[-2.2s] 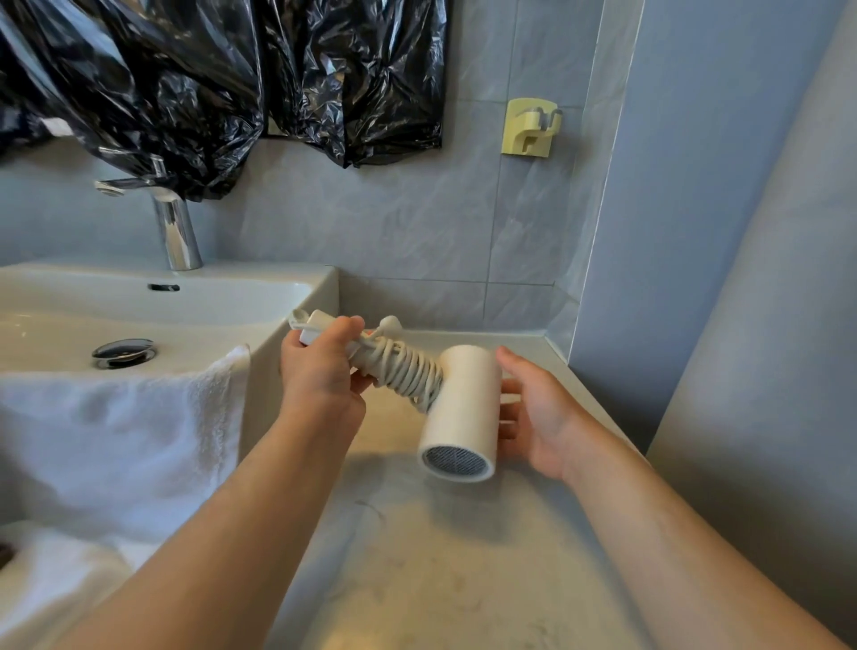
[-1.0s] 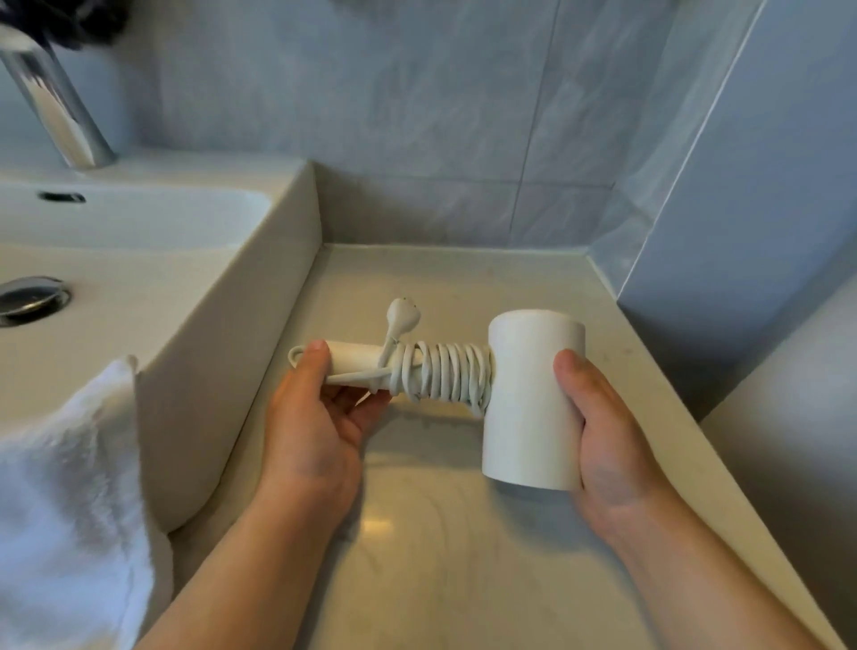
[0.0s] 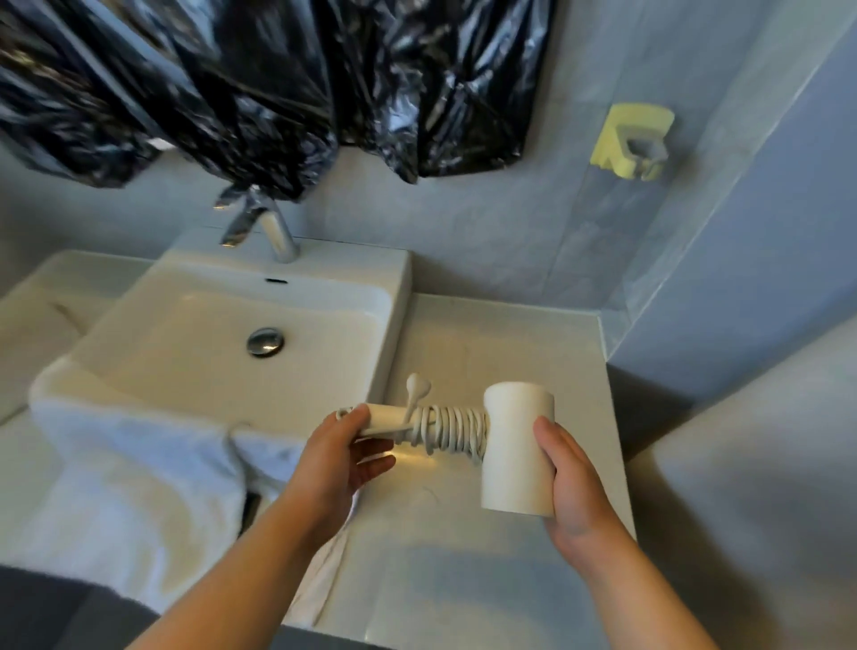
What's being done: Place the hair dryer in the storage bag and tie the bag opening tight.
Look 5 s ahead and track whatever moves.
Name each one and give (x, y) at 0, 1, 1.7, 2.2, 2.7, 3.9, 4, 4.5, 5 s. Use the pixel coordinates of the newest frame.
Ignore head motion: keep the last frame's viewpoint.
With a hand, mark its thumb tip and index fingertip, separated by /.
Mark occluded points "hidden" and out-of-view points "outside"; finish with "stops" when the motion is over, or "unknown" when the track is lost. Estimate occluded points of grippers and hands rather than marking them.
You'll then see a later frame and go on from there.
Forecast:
white hair dryer with wrapped cord: (487, 434) outside outside outside (32, 307) (38, 301) (31, 299) outside outside
beige drawstring storage bag: (29, 351) (29, 351) (29, 351) (29, 351) (29, 351) outside outside (5, 275) (17, 290)
left hand: (366, 410)/(378, 419) outside outside outside (14, 326)/(37, 315) outside/(2, 265) outside/(1, 251) outside/(9, 279) outside/(20, 300)
right hand: (536, 423)/(511, 416) outside outside outside (17, 291)/(68, 306) (15, 283)/(84, 300) (10, 281)/(73, 295) outside/(19, 350) outside

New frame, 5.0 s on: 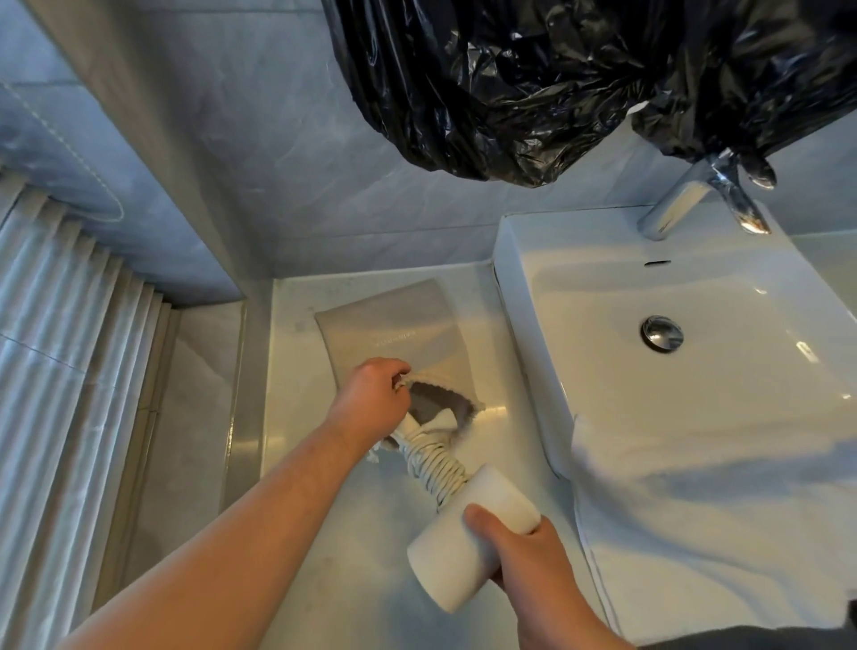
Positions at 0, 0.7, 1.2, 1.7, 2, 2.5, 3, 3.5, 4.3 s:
white hair dryer with wrapped cord: (457, 504) (435, 453) (436, 463) (429, 463) (425, 455) hidden hidden hidden hidden
beige drawstring storage bag: (399, 351) (402, 365) (403, 375) (416, 372) (420, 366) (421, 364) (416, 371) (419, 368) (415, 382)
left hand: (399, 383)/(409, 363) (409, 429)/(422, 421) (433, 522)/(381, 443) (418, 484)/(388, 439) (405, 488)/(389, 464) (385, 448)/(373, 448) (359, 470)/(360, 456) (401, 409)/(396, 429) (322, 448)/(311, 468)
right hand: (457, 513)/(493, 501) (442, 448)/(442, 450) (462, 497)/(486, 408) (446, 468)/(474, 445) (437, 479)/(456, 402) (439, 429)/(468, 393) (471, 438)/(476, 407) (455, 402)/(459, 418) (508, 461)/(524, 479)

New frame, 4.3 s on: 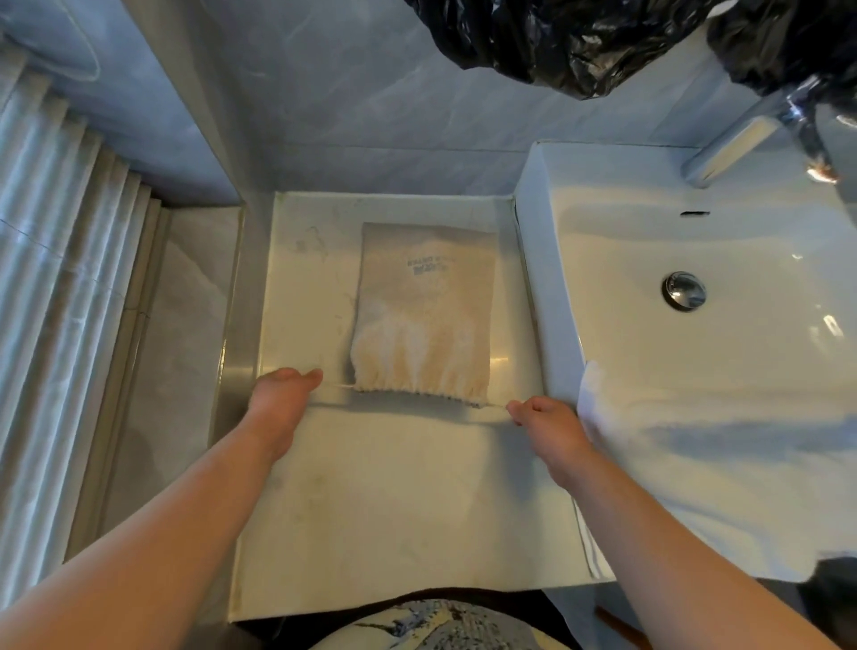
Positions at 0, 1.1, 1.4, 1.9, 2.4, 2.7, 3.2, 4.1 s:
beige drawstring storage bag: (423, 312) (423, 318) (425, 320) (436, 322) (450, 341) (450, 338) (433, 377) (756, 557)
left hand: (320, 371)/(308, 388) (354, 364)/(329, 380) (355, 356)/(349, 350) (399, 357)/(388, 367) (439, 274)/(425, 269) (441, 263)/(431, 265) (412, 283)/(414, 296) (718, 423)/(674, 428)
right hand: (510, 402)/(524, 420) (480, 393)/(523, 417) (489, 417)/(500, 411) (450, 379)/(451, 376) (498, 378)/(486, 384) (492, 367)/(479, 378) (505, 385)/(480, 399) outside/(821, 554)

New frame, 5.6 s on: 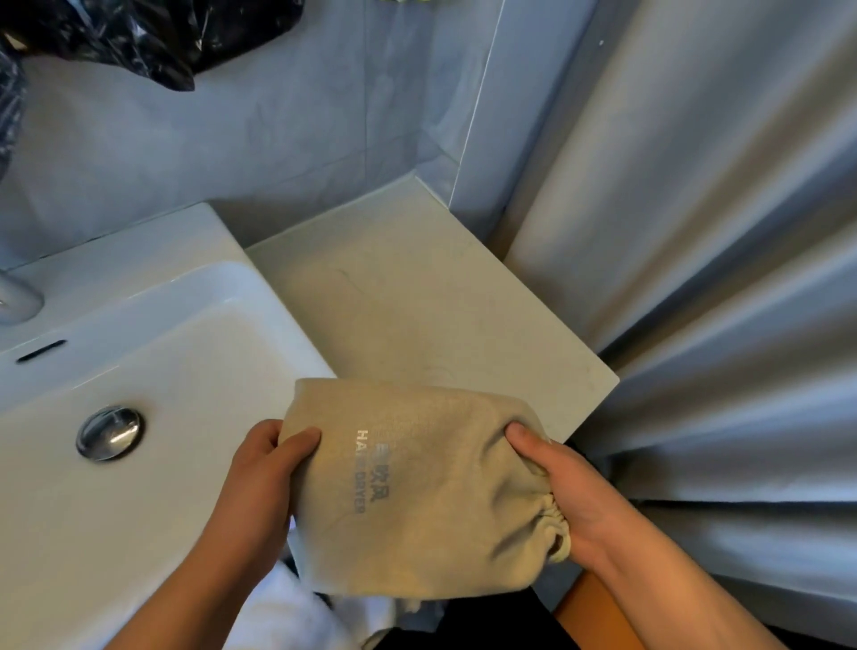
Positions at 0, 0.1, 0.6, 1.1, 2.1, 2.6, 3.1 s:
beige drawstring storage bag: (422, 488) (436, 462) (556, 345) (511, 301) (386, 251) (376, 245) (363, 237)
left hand: (316, 426)/(316, 436) (334, 402)/(331, 414) (476, 306)/(458, 320) (423, 291)/(427, 299) (319, 250)/(318, 264) (358, 264)/(313, 257) (354, 258)/(303, 244)
right hand: (502, 430)/(484, 436) (514, 406)/(492, 418) (608, 287)/(577, 310) (554, 242)/(528, 263) (419, 201)/(420, 214) (399, 218)/(405, 200) (384, 202)/(390, 189)

